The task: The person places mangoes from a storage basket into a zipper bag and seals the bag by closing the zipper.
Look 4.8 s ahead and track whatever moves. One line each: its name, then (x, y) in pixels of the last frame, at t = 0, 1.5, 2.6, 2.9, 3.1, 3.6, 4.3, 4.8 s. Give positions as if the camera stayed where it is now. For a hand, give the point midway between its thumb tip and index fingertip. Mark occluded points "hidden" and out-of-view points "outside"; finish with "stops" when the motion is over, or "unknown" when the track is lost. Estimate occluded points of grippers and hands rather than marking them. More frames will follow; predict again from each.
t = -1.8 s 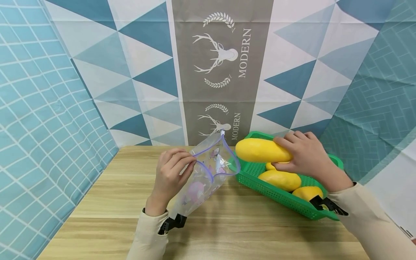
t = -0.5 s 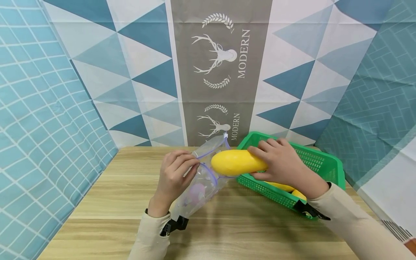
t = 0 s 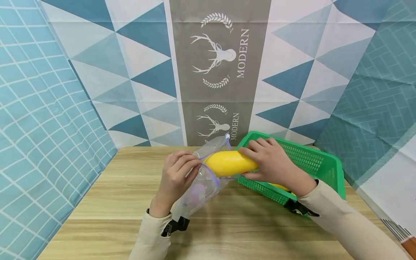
long yellow mango: (232, 163) (212, 175) (216, 174) (217, 174) (216, 175) (195, 192) stops
right hand: (238, 165) (217, 173) (220, 171) (222, 171) (222, 170) (223, 168) (223, 165) (225, 164)

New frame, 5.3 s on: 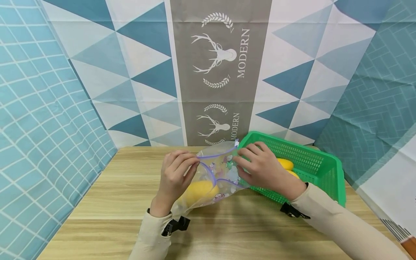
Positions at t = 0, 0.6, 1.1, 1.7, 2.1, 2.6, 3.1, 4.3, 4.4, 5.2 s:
large curved yellow mango: (292, 176) (292, 176) (292, 176) (292, 176) (292, 176) (292, 176) (292, 176) (282, 180) (281, 180) (274, 175)
right hand: (233, 162) (244, 161) (254, 158) (263, 157) (266, 161) (274, 166) (277, 172) (279, 178) stops

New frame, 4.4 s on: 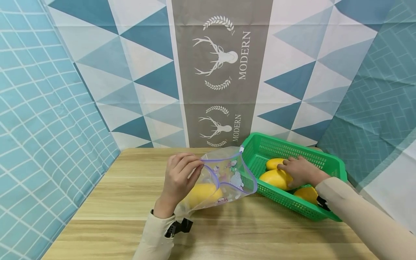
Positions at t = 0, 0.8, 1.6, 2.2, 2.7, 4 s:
large curved yellow mango: (280, 180) (275, 177) (276, 176) (275, 175) (275, 171) (278, 158)
right hand: (280, 179) (279, 178) (279, 178) (280, 176) (281, 172) (284, 160)

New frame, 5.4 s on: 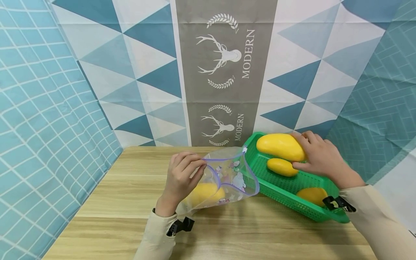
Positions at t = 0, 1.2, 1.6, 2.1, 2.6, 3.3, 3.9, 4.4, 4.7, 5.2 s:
large curved yellow mango: (282, 147) (274, 153) (270, 157) (261, 165) (256, 170) (246, 178) (237, 182) (230, 186) (229, 186) (224, 188)
right hand: (290, 150) (282, 154) (278, 158) (267, 166) (263, 173) (252, 180) (240, 186) (233, 192) (229, 191) (227, 187)

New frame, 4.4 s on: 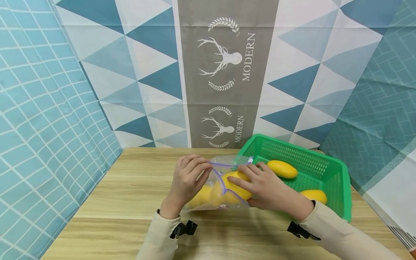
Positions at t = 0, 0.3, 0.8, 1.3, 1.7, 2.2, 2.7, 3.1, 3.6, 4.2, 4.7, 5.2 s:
large curved yellow mango: (231, 187) (229, 187) (225, 189) (217, 194) stops
left hand: (208, 169) (207, 168) (204, 165) (200, 162) (201, 163) unknown
right hand: (233, 192) (230, 192) (227, 188) (229, 186) (230, 187) (233, 184) (240, 182) (248, 178) (258, 172) (265, 167) (268, 165) (273, 162)

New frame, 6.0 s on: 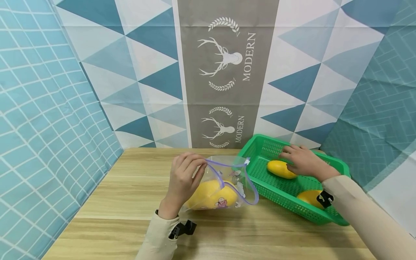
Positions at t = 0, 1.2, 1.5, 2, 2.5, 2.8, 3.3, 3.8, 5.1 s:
right hand: (281, 163) (282, 170) (280, 169) (278, 171) (276, 172) (276, 171) (276, 172) (278, 170) (279, 164)

